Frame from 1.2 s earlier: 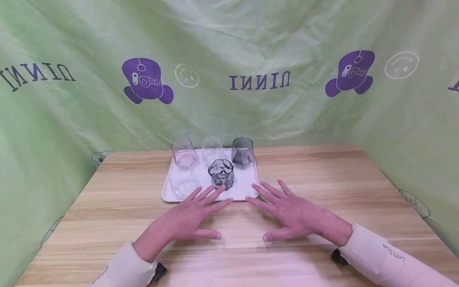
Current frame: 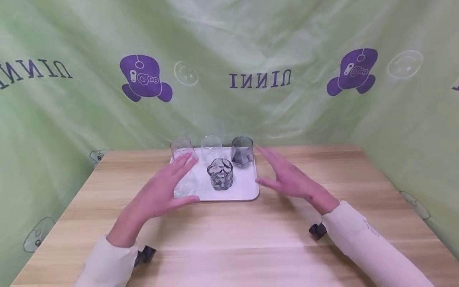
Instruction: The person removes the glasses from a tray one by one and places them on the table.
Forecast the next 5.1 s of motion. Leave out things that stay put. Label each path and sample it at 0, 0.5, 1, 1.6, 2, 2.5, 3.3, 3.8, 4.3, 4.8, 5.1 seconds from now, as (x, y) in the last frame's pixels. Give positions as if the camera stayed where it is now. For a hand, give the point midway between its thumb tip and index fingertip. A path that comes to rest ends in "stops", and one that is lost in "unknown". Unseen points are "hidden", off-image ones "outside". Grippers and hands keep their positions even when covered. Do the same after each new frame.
smoky gray faceted glass: (242, 151) (242, 151) (242, 151) (242, 151) (243, 152) (243, 152) (245, 151) (258, 146) (278, 148) (285, 151) (285, 151)
left hand: (197, 180) (172, 178) (172, 183) (173, 186) stops
right hand: (256, 164) (254, 149) (249, 146) (244, 147) (242, 148) (242, 148) (245, 148) (259, 143) (280, 144) (288, 146) (288, 146)

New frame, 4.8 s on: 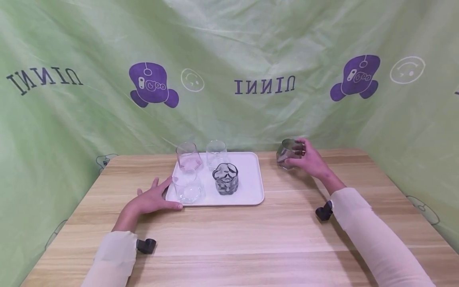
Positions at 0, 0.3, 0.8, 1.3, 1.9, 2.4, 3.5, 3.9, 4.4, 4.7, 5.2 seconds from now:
right hand: (293, 150) (293, 150) (292, 151) (293, 145) (276, 146) (251, 160) (226, 175) stops

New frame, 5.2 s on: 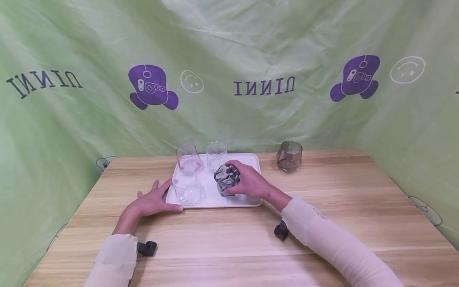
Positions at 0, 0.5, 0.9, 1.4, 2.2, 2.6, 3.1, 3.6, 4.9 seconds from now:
dark wavy glass: (227, 180) (238, 170) (263, 166) (300, 166) (325, 161) (323, 159) stops
right hand: (224, 179) (235, 168) (259, 163) (296, 163) (325, 157) (324, 154) (321, 152) (321, 153) (296, 143)

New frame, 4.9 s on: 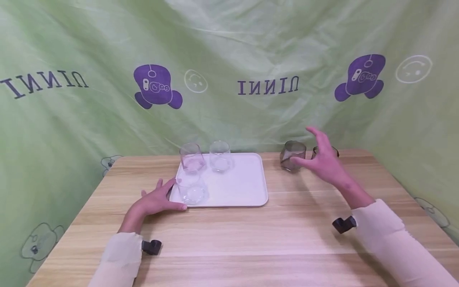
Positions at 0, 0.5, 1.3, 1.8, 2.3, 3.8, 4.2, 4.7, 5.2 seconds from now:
wide clear glass: (191, 188) (191, 188) (191, 188) (191, 188) (191, 188) (196, 187) (213, 176) (245, 166) (281, 160)
right hand: (300, 143) (251, 164) (210, 182) (198, 183) (195, 181) (197, 181) (213, 175) (243, 165) (282, 160)

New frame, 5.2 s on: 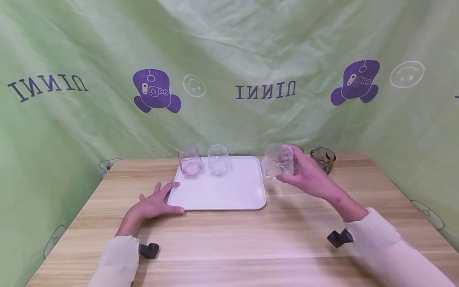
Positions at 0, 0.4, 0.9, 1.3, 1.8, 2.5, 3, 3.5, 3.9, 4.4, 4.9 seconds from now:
wide clear glass: (278, 163) (305, 159) (333, 151) (352, 147) (355, 152) (351, 159) stops
right hand: (279, 163) (308, 159) (337, 151) (356, 145) (360, 150) (358, 154) (359, 156) (360, 155) (362, 142) (333, 137) (288, 149)

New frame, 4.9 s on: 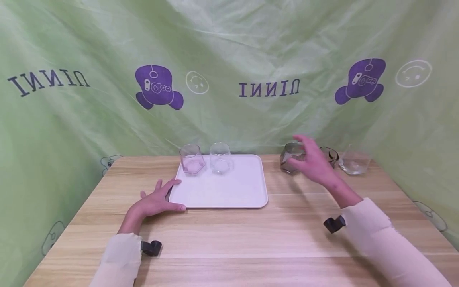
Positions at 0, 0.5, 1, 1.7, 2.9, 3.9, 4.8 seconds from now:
clear faceted glass: (221, 158) (221, 158) (221, 158) (221, 158) (221, 158) (233, 160) (276, 170)
right hand: (291, 148) (254, 161) (236, 161) (224, 157) (221, 156) (234, 157) (277, 171)

